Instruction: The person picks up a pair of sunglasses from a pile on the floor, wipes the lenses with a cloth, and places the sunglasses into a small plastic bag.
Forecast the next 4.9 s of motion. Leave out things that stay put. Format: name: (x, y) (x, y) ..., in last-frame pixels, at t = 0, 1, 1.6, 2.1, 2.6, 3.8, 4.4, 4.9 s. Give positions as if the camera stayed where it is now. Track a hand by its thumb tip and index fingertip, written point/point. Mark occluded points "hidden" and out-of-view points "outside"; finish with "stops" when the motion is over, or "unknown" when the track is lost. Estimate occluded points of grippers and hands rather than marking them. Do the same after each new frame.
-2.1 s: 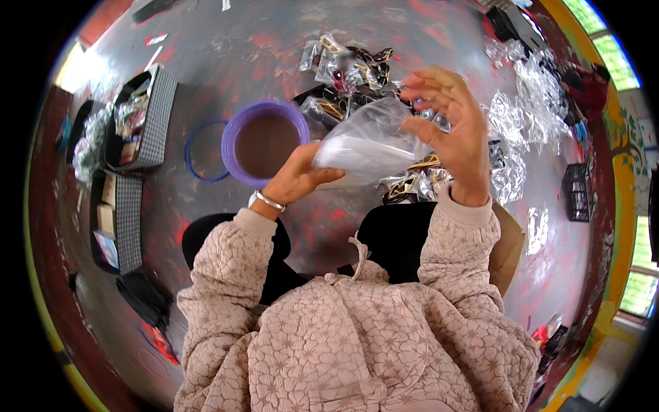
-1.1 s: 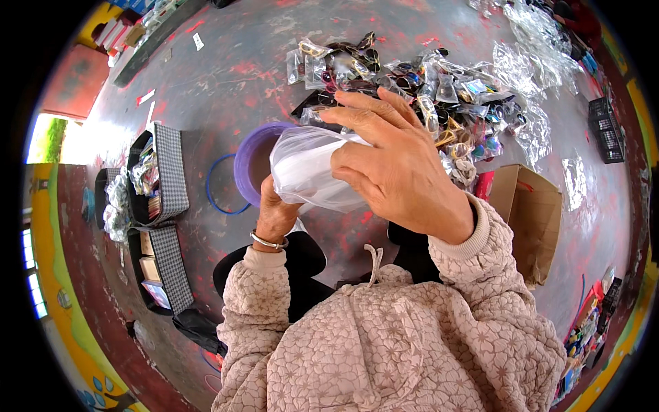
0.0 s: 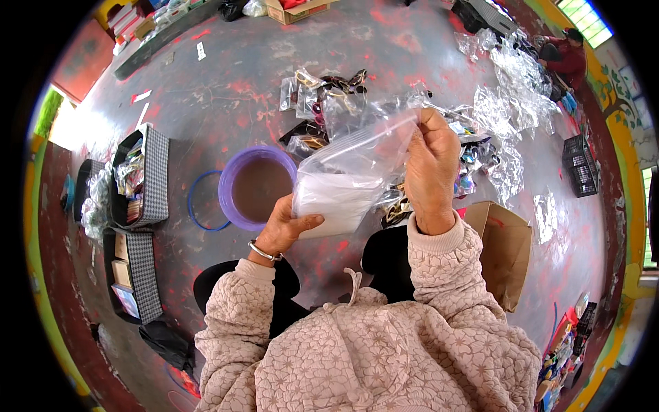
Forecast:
pack of clear zip bags: (336, 191) (275, 158) (227, 154) (160, 240) (217, 285) (234, 288) hidden hidden
small clear zip bag: (379, 132) (433, 108) (374, 134) (375, 166) (386, 163) (363, 170) (359, 153) (362, 154)
left hand: (322, 218)/(326, 199) (276, 188)/(272, 168) (233, 183)/(228, 167) (178, 265)/(172, 252) (225, 293)/(221, 291) (219, 275)/(200, 273) (338, 173)/(345, 167) (329, 166)/(337, 165)
right hand: (405, 120)/(399, 118) (424, 107)/(426, 104) (414, 107)/(416, 104) (393, 114)/(387, 116) (394, 119)/(394, 123) (376, 134)/(375, 139) (402, 125)/(396, 123) (440, 129)/(440, 129)

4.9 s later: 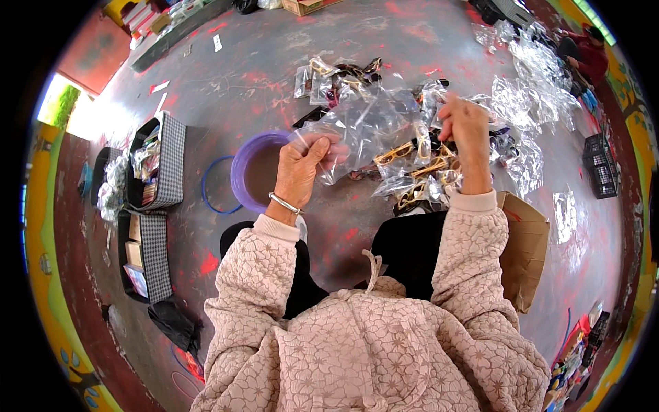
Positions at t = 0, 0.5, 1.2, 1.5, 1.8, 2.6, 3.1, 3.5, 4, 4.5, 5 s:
small clear zip bag: (360, 129) (360, 167) (335, 150) (340, 197) (346, 167) (347, 129) (317, 133) (347, 178) (347, 173) (339, 183) (341, 186)
left hand: (326, 140)/(336, 140) (329, 153)/(330, 146) (310, 134)/(312, 143) (328, 142)/(323, 153) (332, 163)/(331, 161) (289, 139)/(299, 140) (304, 147)/(326, 143) (317, 153)/(329, 162) (318, 156)/(326, 159) (305, 155)/(315, 162) (319, 167)/(327, 168)
right hand: (444, 104)/(445, 105) (358, 141)/(366, 142) (382, 113)/(373, 114) (353, 143)/(357, 150) (373, 125)/(375, 135) (386, 115)/(390, 117) (326, 162)/(334, 148) (339, 146)/(342, 144) (342, 139)/(347, 138) (321, 158)/(323, 164) (327, 154)/(330, 162)

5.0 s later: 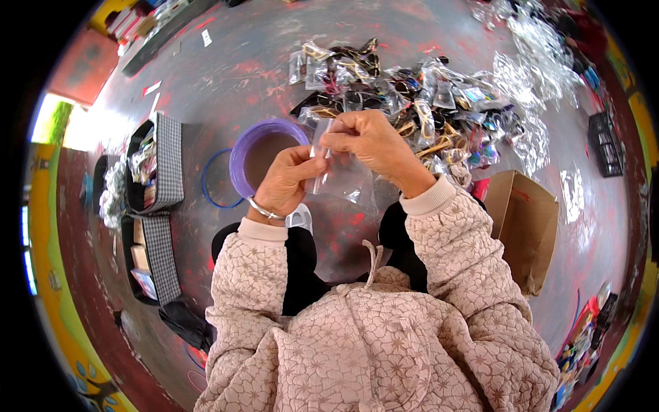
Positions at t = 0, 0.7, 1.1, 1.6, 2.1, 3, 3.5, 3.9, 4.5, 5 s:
small clear zip bag: (343, 173) (310, 135) (334, 154) (328, 162) (325, 162) (319, 139) (321, 150) (321, 150) (322, 152) (316, 159)
left hand: (318, 155)/(327, 155) (313, 150)/(312, 141) (319, 149)/(321, 139) (311, 148)/(320, 151) (309, 149)/(320, 150) (321, 154)/(323, 158) (322, 150)/(323, 152) (317, 147)/(321, 151) (314, 149)/(320, 153) (304, 143)/(309, 147)

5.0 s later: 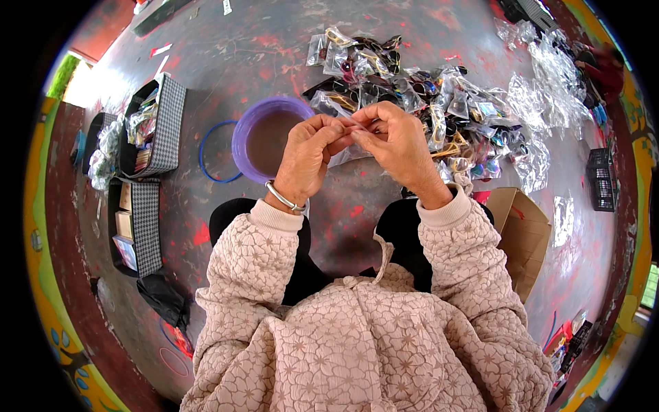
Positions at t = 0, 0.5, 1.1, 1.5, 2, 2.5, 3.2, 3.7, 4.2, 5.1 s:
small clear zip bag: (346, 142) (343, 119) (343, 118) (339, 113) (339, 114) (347, 132) (338, 122) (337, 118) (355, 152) (346, 115)
left hand: (337, 123)/(341, 128) (337, 120)/(340, 122) (343, 123)/(346, 126) (352, 130)/(351, 132) (352, 130)/(352, 133) (336, 120)/(344, 124) (335, 120)/(341, 123) (340, 125)/(351, 131) (350, 122)/(358, 134) (349, 126)/(355, 141)
right hand: (357, 131)/(359, 121) (352, 140)/(358, 122) (360, 127)/(364, 123) (360, 129)/(364, 125) (362, 130)/(365, 126) (368, 117)/(367, 117) (361, 129)/(354, 118) (364, 125)/(369, 125) (364, 128)/(365, 127) (363, 122)/(367, 130)

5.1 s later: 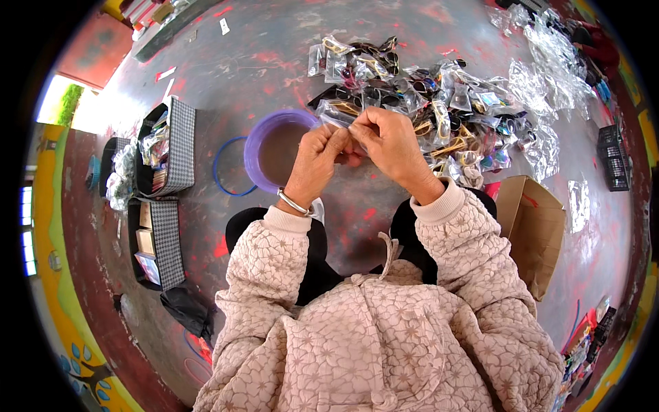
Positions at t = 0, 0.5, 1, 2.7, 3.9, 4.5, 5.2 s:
small clear zip bag: (340, 122) (347, 132) (338, 128) (351, 162) (333, 131) (311, 129) (313, 143)
left hand: (344, 131)/(351, 144) (342, 133)/(344, 156) (342, 133)/(349, 148) (345, 148)/(337, 178) (355, 164)/(350, 170) (295, 124)/(316, 92) (303, 140)/(309, 127)
right hand: (356, 126)/(361, 132) (352, 130)/(357, 135) (347, 137)/(360, 148) (351, 145)/(370, 166) (380, 126)/(380, 122) (349, 151)/(337, 137) (340, 156)/(339, 150)

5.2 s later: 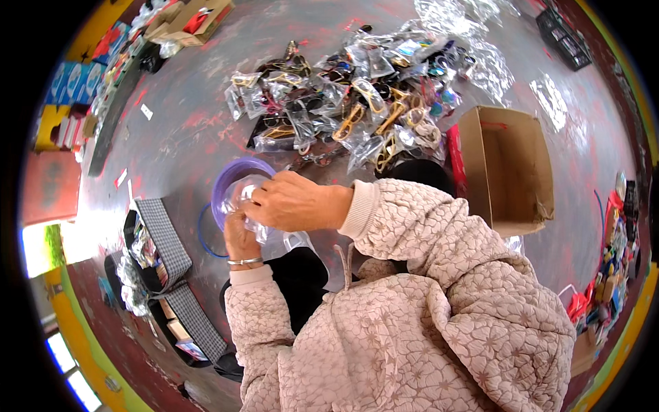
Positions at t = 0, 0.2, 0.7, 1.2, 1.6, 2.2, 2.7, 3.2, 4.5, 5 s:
small clear zip bag: (245, 202) (249, 148) (249, 159) (258, 175) (252, 162) (263, 174) (255, 181) hidden (304, 197) (305, 198)
left hand: (240, 199)/(242, 182) (214, 200)/(220, 191) (221, 184)/(229, 184) (235, 207)/(237, 191) (228, 187)/(246, 172) (255, 200)/(244, 184) (246, 208)/(238, 191) (231, 185)/(240, 170) (302, 190)/(310, 186) (300, 188)/(308, 186)
right hand: (266, 208)/(261, 203) (274, 147)/(273, 144) (275, 136)/(280, 146) (253, 220)/(254, 210) (258, 182)/(264, 174) (231, 210)/(232, 202) (213, 194)/(220, 178) (244, 179)/(248, 171) (432, 139)/(433, 136) (402, 142)/(398, 135)

